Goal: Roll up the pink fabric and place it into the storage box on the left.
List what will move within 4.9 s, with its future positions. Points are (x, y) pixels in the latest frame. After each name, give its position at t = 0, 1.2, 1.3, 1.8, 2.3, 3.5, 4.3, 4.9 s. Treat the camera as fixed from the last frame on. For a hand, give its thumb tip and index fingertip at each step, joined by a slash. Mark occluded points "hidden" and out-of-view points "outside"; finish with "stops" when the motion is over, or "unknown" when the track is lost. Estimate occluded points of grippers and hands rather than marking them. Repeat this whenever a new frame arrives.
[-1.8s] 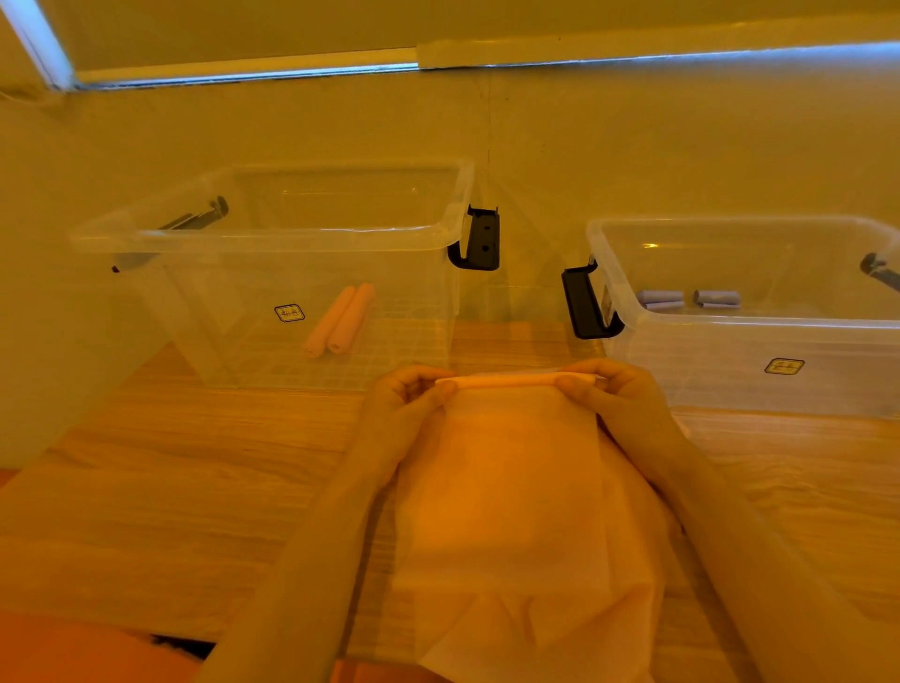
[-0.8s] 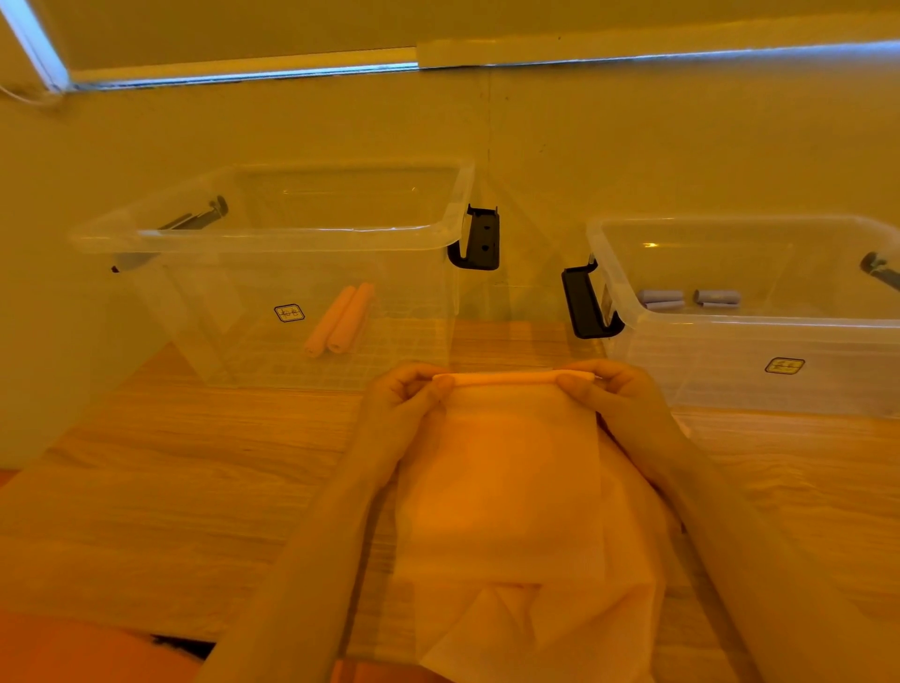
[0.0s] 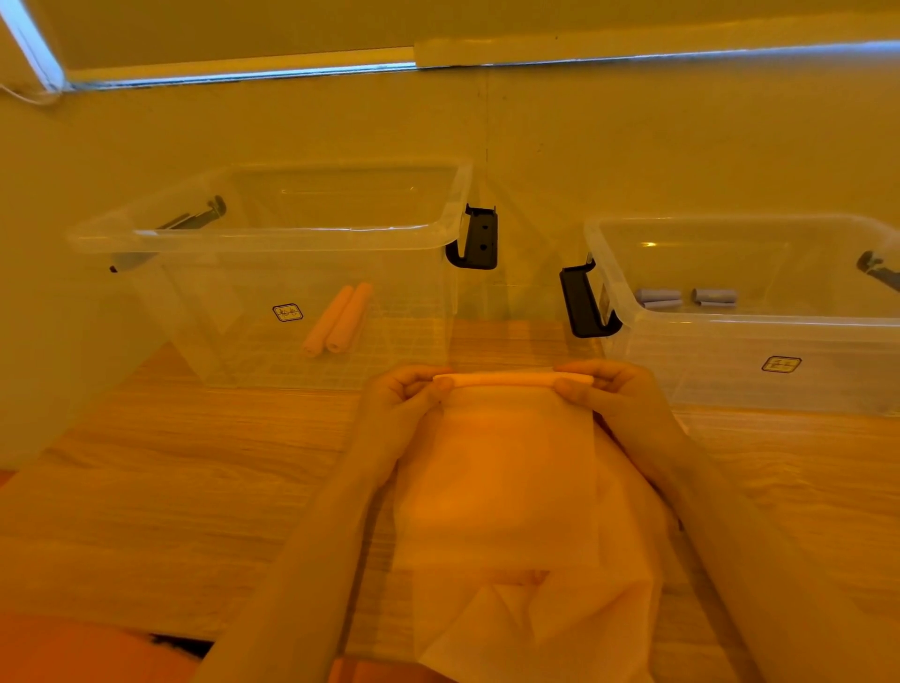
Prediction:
left hand: (446, 378)/(452, 368) (433, 364)/(422, 351) (430, 363)/(424, 351) (421, 362)/(423, 335) (435, 369)/(433, 337) (439, 366)/(446, 359) (426, 361)/(451, 355) (435, 361)/(463, 357)
right hand: (558, 380)/(553, 366) (558, 369)/(555, 355) (557, 369)/(554, 356) (557, 370)/(551, 358) (564, 366)/(555, 354) (563, 362)/(552, 357) (561, 365)/(549, 359) (555, 363)/(540, 360)

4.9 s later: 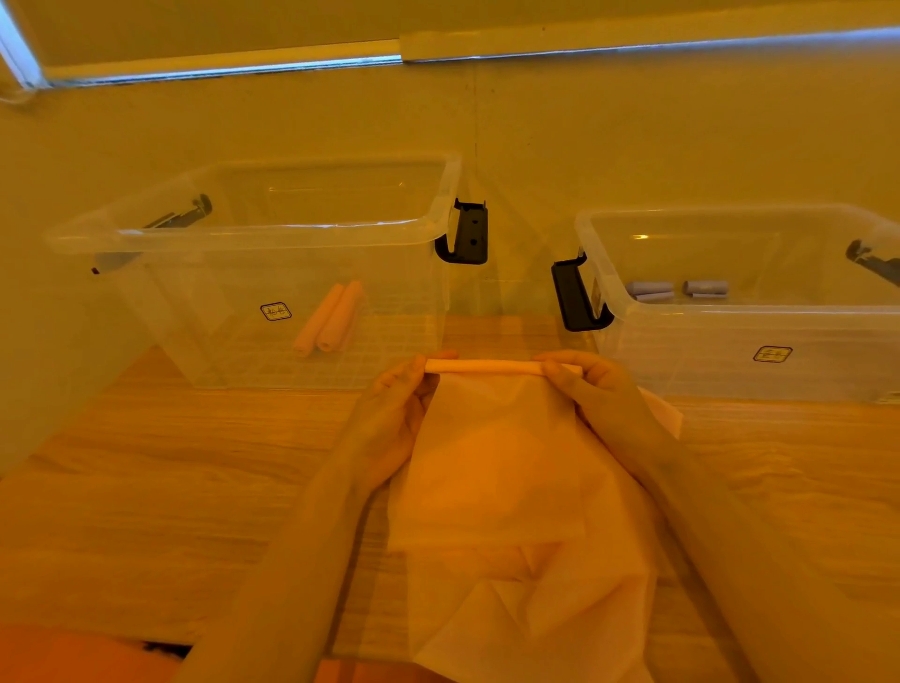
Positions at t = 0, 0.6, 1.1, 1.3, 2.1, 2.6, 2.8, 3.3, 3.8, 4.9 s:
left hand: (426, 358)/(455, 353) (418, 360)/(446, 359) (403, 347)/(442, 355) (404, 347)/(438, 350) (408, 351)/(437, 351) (411, 351)/(441, 353) (418, 356)/(443, 361) (422, 361)/(446, 358) (424, 357)/(451, 360) (433, 369)/(435, 367)
right hand: (547, 357)/(532, 355) (543, 368)/(537, 353) (545, 363)/(540, 346) (550, 359)/(541, 349) (551, 363)/(539, 367) (556, 358)/(541, 358) (547, 366)/(539, 358) (544, 367)/(538, 366) (549, 366)/(542, 364) (553, 359)/(547, 369)

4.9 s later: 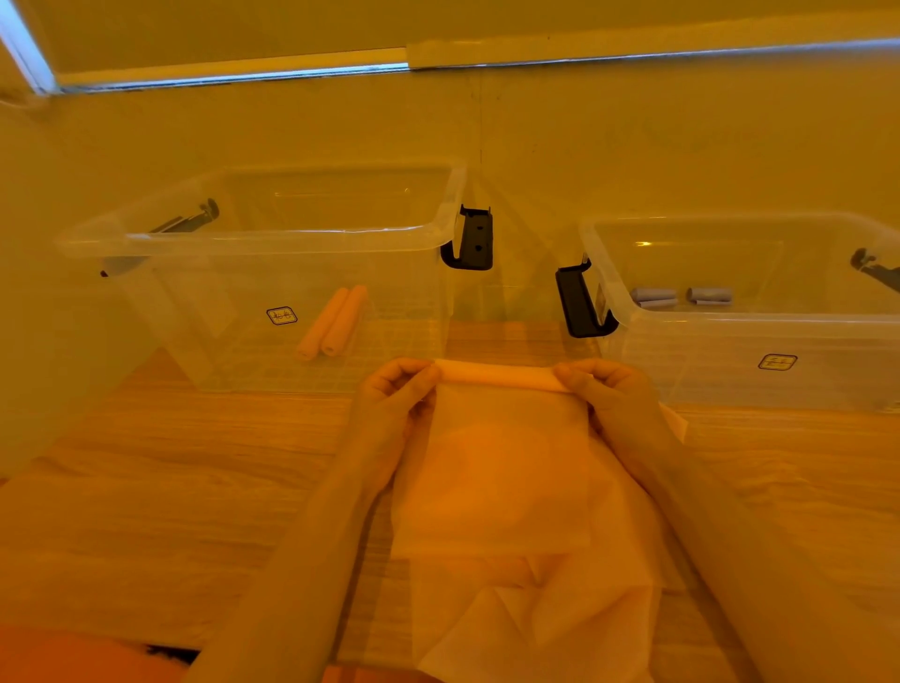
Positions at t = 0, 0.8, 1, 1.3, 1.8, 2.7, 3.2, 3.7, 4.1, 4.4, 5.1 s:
right hand: (558, 365)/(551, 375) (549, 370)/(545, 384) (552, 367)/(546, 377) (543, 394)/(543, 361) (552, 373)/(548, 375) (554, 369)/(561, 391) (555, 372)/(550, 368) (559, 365)/(551, 367) (551, 385)/(559, 342) (561, 366)/(564, 350) (566, 365)/(566, 358)

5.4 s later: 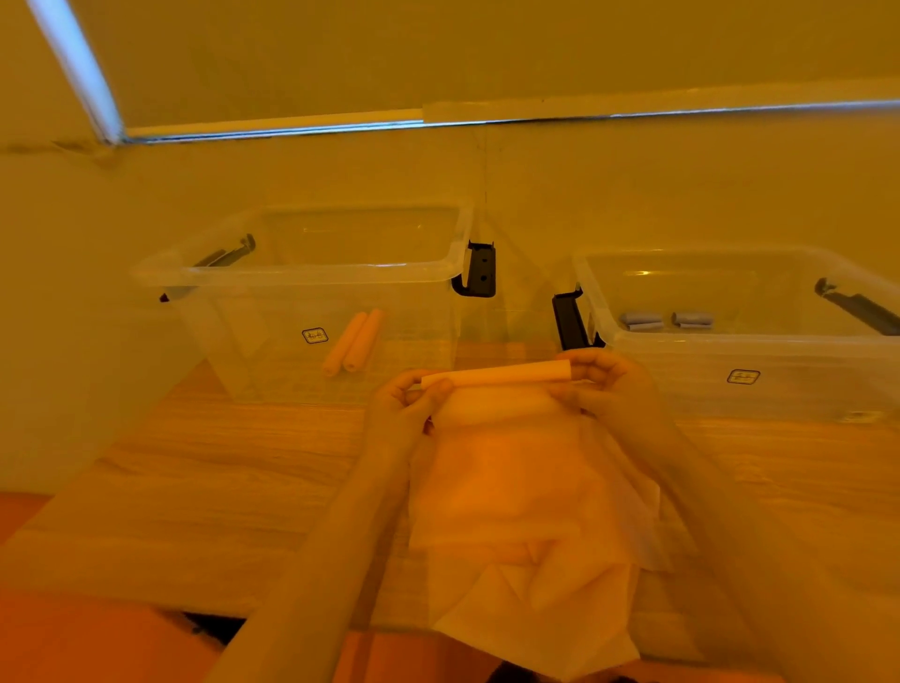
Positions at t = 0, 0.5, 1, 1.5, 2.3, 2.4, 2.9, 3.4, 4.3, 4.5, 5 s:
pink fabric: (499, 459) (510, 469) (511, 455) (523, 456) (521, 521) (522, 520) (523, 506) (525, 508) (511, 498) (512, 502) (515, 506)
left hand: (446, 379)/(447, 377) (458, 415)/(429, 351) (439, 397)/(444, 347) (454, 425)/(457, 361) (432, 499)/(424, 468) (432, 476)/(424, 448) (443, 442)/(433, 423) (459, 433)/(448, 413) (440, 383)/(445, 386) (442, 386)/(449, 387) (434, 377)/(454, 394)
right hand: (552, 387)/(554, 356) (578, 395)/(584, 359) (589, 386)/(586, 348) (592, 422)/(589, 374) (638, 492)/(636, 478) (637, 462)/(634, 447) (581, 435)/(579, 421) (566, 423)/(568, 400) (551, 388)/(544, 382) (551, 390)/(544, 385) (562, 378)/(544, 386)

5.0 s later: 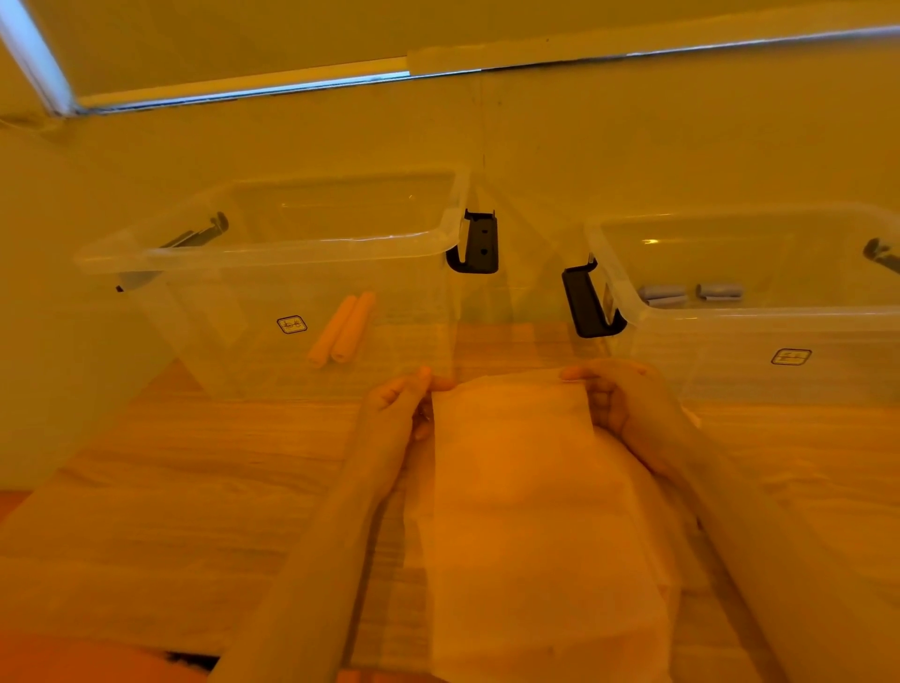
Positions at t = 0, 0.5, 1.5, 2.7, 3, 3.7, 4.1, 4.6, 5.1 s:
pink fabric: (527, 514) (528, 516) (531, 510) (528, 502) (527, 498) stops
left hand: (430, 369)/(454, 387) (451, 394)/(448, 386) stops
right hand: (578, 365)/(557, 375) (566, 388)/(559, 372) (573, 376)/(561, 375) (570, 381)/(560, 375) stops

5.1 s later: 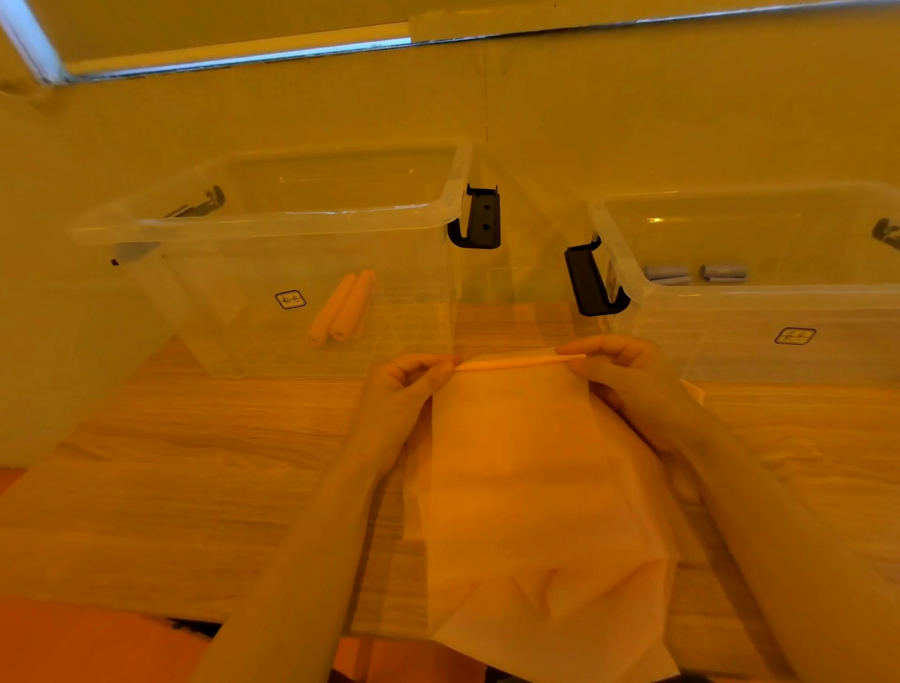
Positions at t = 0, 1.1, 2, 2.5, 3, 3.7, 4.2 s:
pink fabric: (525, 468) (519, 460) (515, 456) (516, 453) (514, 453) (515, 450) (514, 446)

